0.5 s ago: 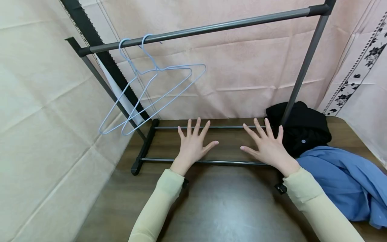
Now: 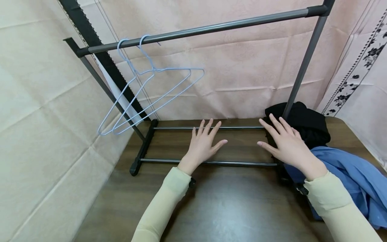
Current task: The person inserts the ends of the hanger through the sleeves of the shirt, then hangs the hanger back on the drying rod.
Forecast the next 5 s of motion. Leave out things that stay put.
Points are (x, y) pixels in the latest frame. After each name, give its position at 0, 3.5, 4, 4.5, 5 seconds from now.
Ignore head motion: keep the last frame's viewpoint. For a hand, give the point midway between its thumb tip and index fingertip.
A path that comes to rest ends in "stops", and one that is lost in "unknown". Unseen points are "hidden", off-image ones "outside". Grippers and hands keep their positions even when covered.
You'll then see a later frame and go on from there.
blue collared shirt: (354, 180) (321, 162) (289, 134) (259, 104) (249, 98)
left hand: (223, 131) (301, 161) (265, 128) (235, 100) (224, 100)

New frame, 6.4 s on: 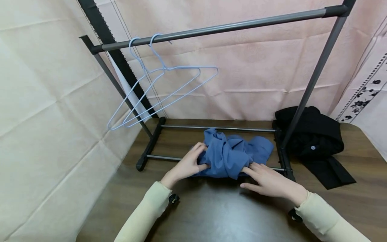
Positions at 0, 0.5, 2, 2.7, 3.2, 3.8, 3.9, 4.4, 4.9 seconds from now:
blue collared shirt: (230, 156) (229, 164) (225, 172) (224, 169) (228, 158) (233, 170) (234, 170) (231, 168) (229, 169)
left hand: (208, 159) (200, 180) (205, 160) (197, 153) (186, 144) (197, 161) (195, 159) (199, 160) (200, 162)
right hand: (238, 180) (248, 192) (244, 179) (248, 165) (264, 144) (262, 154) (264, 151) (231, 178) (230, 183)

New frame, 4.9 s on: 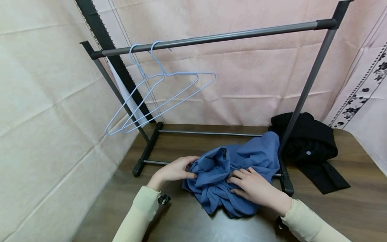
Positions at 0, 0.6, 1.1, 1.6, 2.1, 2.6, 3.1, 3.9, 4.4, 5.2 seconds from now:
blue collared shirt: (227, 173) (222, 168) (225, 155) (234, 164) (238, 175) (240, 182) (239, 182) (235, 180) (242, 174) (243, 177)
left hand: (198, 167) (180, 158) (164, 137) (187, 138) (198, 158) (188, 167) (188, 181) (195, 182) (184, 150) (192, 149)
right hand: (228, 187) (245, 160) (289, 129) (300, 135) (292, 152) (288, 153) (250, 205) (251, 187) (284, 156) (277, 155)

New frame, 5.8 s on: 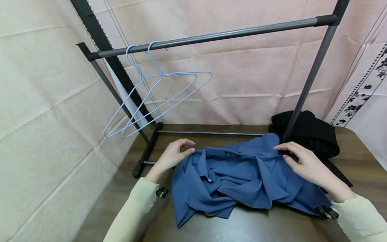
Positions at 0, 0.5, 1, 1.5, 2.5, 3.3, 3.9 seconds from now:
blue collared shirt: (242, 179) (240, 180) (240, 181) (240, 180) (244, 153) (242, 152) (238, 157)
left hand: (193, 147) (205, 150) (208, 159) (200, 155) (181, 104) (194, 111) (200, 114)
right hand: (276, 153) (260, 165) (256, 172) (265, 161) (286, 98) (275, 94) (266, 106)

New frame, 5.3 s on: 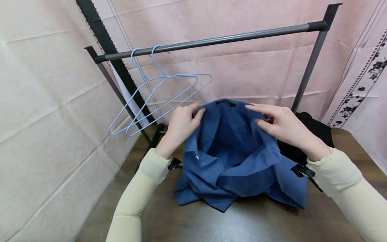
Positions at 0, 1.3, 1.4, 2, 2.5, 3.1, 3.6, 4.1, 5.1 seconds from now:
light blue wire hanger: (167, 91) (167, 91) (167, 91) (167, 91) (168, 90) (167, 83) (167, 90) (165, 107) (186, 117)
left hand: (203, 109) (157, 91) (154, 91) (151, 98) (151, 98) (148, 92) (141, 97) (133, 107) (160, 114)

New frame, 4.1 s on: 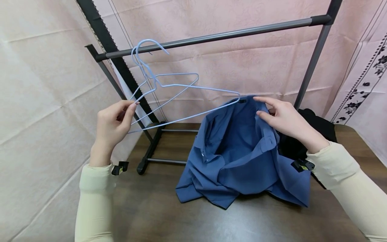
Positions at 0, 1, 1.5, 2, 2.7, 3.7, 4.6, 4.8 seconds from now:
blue collared shirt: (240, 155) (240, 154) (240, 153) (239, 153) (242, 151) (247, 151) (248, 143) (249, 143)
light blue wire hanger: (166, 105) (187, 115) (203, 117) (219, 117) (241, 121) (240, 118) (228, 114) (229, 114)
left hand: (134, 106) (161, 112) (175, 114) (191, 113) (212, 119) (211, 118) (203, 115) (203, 116)
right hand: (254, 105) (252, 105) (251, 103) (248, 102) (245, 97) (268, 93) (307, 95) (306, 93)

